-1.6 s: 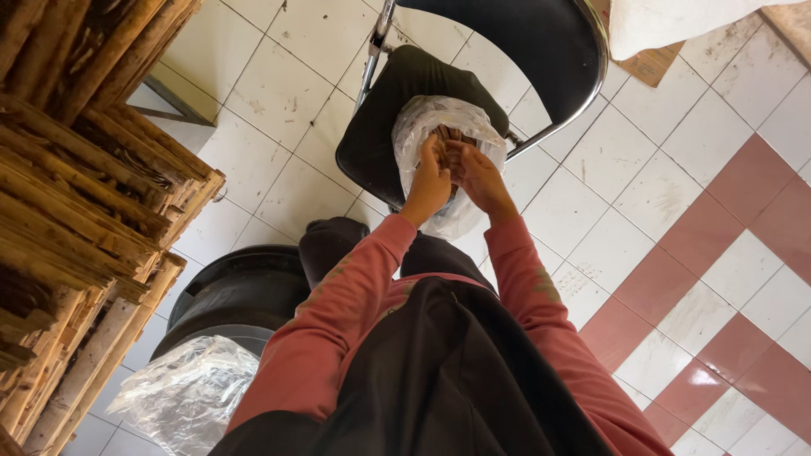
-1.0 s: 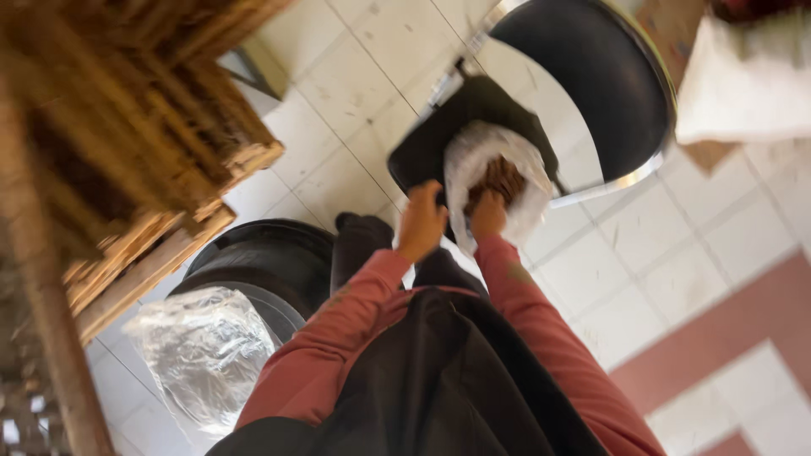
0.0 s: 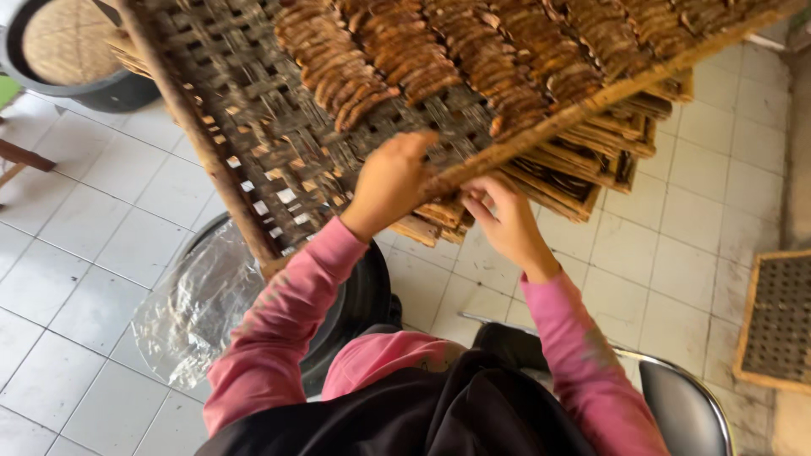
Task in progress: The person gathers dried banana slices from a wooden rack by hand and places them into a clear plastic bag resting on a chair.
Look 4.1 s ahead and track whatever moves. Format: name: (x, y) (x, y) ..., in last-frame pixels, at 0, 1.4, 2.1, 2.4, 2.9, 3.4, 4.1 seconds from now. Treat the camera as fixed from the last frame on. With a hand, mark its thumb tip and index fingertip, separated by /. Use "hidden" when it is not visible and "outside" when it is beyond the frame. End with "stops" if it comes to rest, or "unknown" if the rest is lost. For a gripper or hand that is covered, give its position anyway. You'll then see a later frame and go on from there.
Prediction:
bunch of dried banana slices: hidden (291, 91) (305, 97) (313, 98) (325, 115) (283, 97) (317, 106)
left hand: (431, 170)/(434, 142) (262, 78)/(298, 72) (259, 77)/(310, 72) (257, 76)/(323, 72) (302, 84)/(324, 72) (281, 82)/(286, 71) (285, 81)/(323, 78)
right hand: (466, 200)/(467, 186) (364, 106)/(367, 87) (336, 75)/(327, 69) (317, 76)/(307, 74) (303, 64)/(303, 58) (359, 95)/(355, 81) (326, 74)/(314, 62)

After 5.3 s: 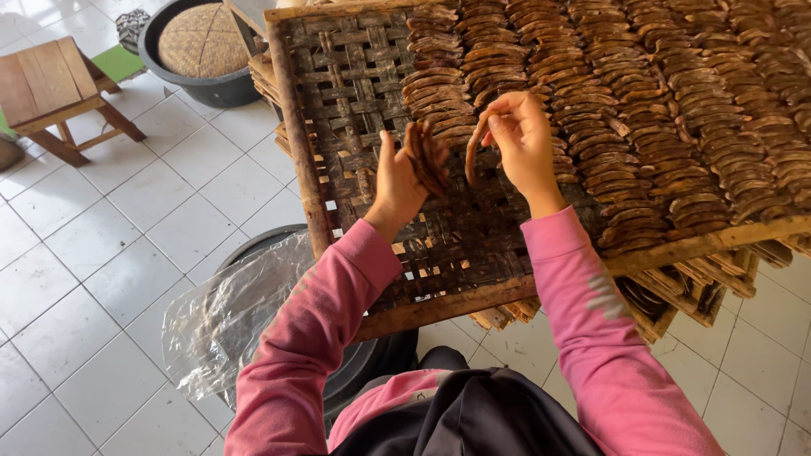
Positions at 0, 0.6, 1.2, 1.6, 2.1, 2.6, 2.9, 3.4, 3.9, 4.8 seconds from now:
bunch of dried banana slices: (424, 160) (444, 175) (415, 151) (417, 152) (451, 188) (413, 159) (407, 159) (417, 167) (438, 174) (407, 159)
left hand: (379, 133)/(431, 131) (399, 133)/(457, 137) (388, 129)/(411, 117) (379, 133)/(413, 120) (414, 138)/(475, 153) (386, 132)/(408, 118) (382, 134)/(399, 120) (374, 133)/(433, 129) (380, 145)/(443, 134) (355, 136)/(412, 116)
right hand: (491, 117)/(494, 110) (439, 140)/(437, 134) (477, 138)/(484, 132) (511, 109)/(511, 107) (441, 153)/(442, 143) (472, 138)/(473, 130) (470, 139)/(472, 135) (457, 135)/(453, 129) (450, 126)/(452, 116) (468, 128)/(473, 121)

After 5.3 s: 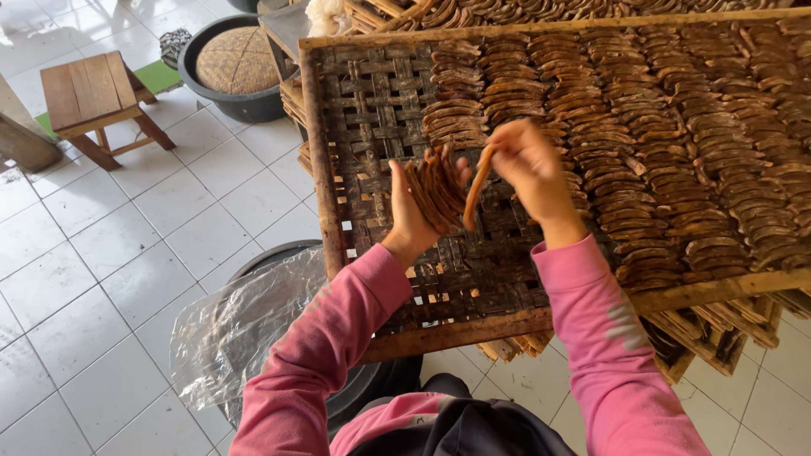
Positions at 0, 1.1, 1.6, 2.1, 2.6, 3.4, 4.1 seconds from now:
bunch of dried banana slices: (436, 190) (411, 177) (410, 182) (431, 223) (438, 222) (414, 182) (408, 180)
left hand: (387, 160)/(450, 151) (356, 154)/(414, 133) (354, 160)/(415, 139) (399, 161)/(455, 169) (409, 170)/(461, 170) (358, 161)/(416, 137) (353, 161)/(409, 136)
right hand: (494, 156)/(492, 149) (487, 137)/(480, 123) (493, 124)/(491, 119) (425, 201)/(416, 193) (425, 183)/(420, 178) (482, 150)/(478, 128) (490, 126)/(485, 116)

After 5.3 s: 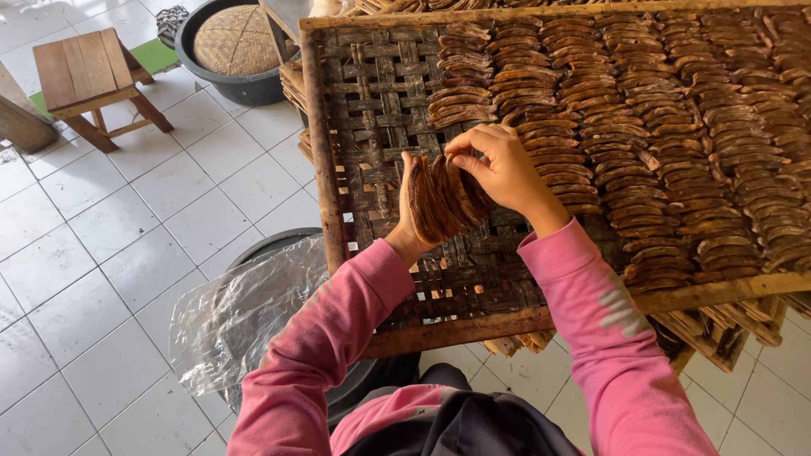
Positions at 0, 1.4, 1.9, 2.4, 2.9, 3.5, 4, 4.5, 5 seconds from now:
bunch of dried banana slices: (445, 198) (418, 172) (417, 174) (443, 191) (468, 234) outside outside outside outside
dried banana slice: (461, 119) (457, 117) (483, 114) (466, 172) (682, 336) outside outside outside hidden
left hand: (402, 150)/(469, 152) (363, 148)/(418, 125) (363, 150)/(419, 128) (399, 155)/(461, 147) (433, 176)/(496, 183) (617, 390)/outside outside outside outside
right hand: (451, 159)/(448, 149) (486, 122)/(486, 119) (500, 92)/(499, 79) (471, 156)/(453, 149) (738, 325)/(745, 300) outside outside outside outside

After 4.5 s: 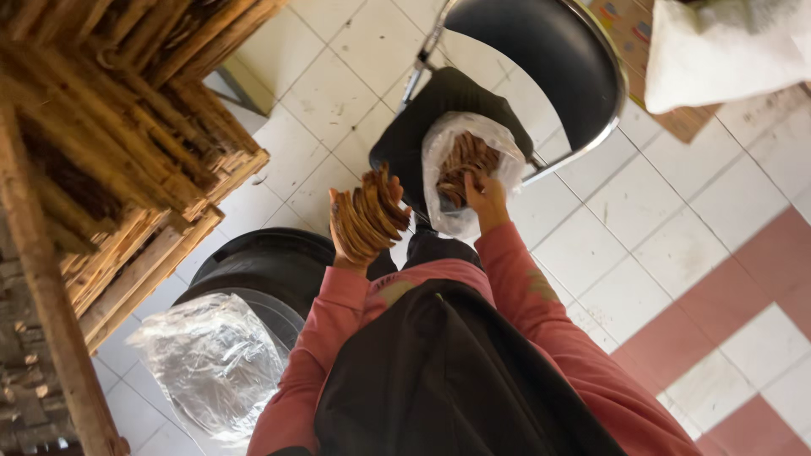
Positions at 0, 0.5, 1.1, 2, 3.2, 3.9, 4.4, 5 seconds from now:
bunch of dried banana slices: (369, 215) (369, 250) (381, 247) (388, 250) (422, 241) (416, 244) (408, 249) (401, 242)
left hand: (331, 191)/(376, 174) (333, 228)/(373, 211) (349, 219)/(391, 207) (355, 224)/(400, 212) (404, 203)/(447, 219) (399, 209)/(439, 218) (389, 214)/(428, 219) (380, 208)/(421, 213)
right hand: (468, 175)/(476, 173) (523, 149)/(510, 146) (501, 162)/(497, 162) (503, 150)/(503, 145) (462, 231)/(460, 216) (517, 167)/(524, 163) (554, 166)/(545, 154) (503, 230)/(500, 227)

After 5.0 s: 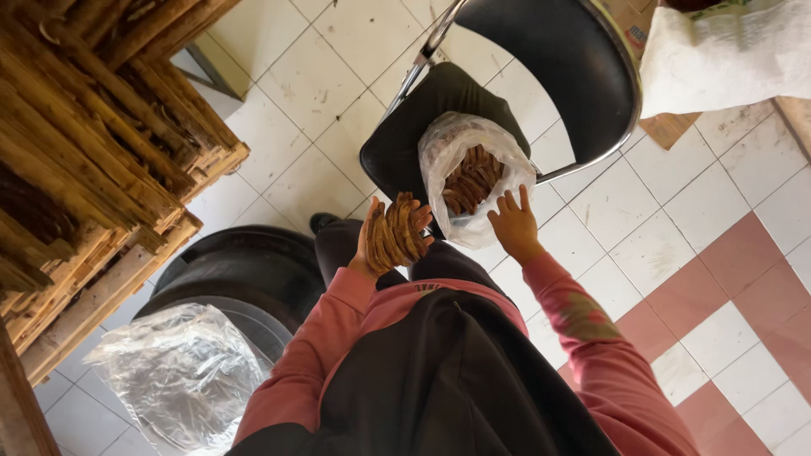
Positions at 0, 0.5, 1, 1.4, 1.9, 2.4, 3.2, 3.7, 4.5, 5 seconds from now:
bunch of dried banana slices: (397, 233) (395, 235) (391, 222) (400, 207) (410, 218) (386, 228) (396, 235) (400, 227) (404, 224) (385, 215)
dried banana slice: hidden hidden hidden hidden (437, 213) (468, 171) hidden hidden hidden hidden
dried banana slice: hidden hidden hidden hidden hidden hidden hidden hidden (423, 204) (472, 173)
left hand: (373, 197)/(417, 201) (371, 201)/(416, 205) (363, 189)/(412, 186) (369, 173)/(423, 172) (387, 174)/(433, 177) (362, 195)/(408, 195) (371, 204)/(415, 202) (377, 193)/(421, 189) (381, 185)/(431, 191) (359, 182)/(406, 177)
right hand: (499, 217)/(495, 214) (491, 170)/(487, 168) (424, 208)/(409, 200) (457, 191)/(454, 171) (439, 205)/(428, 189) (477, 185)/(474, 177) (471, 143)/(475, 134) (451, 155)/(460, 143) (437, 194)/(438, 183) (479, 172)/(484, 164)

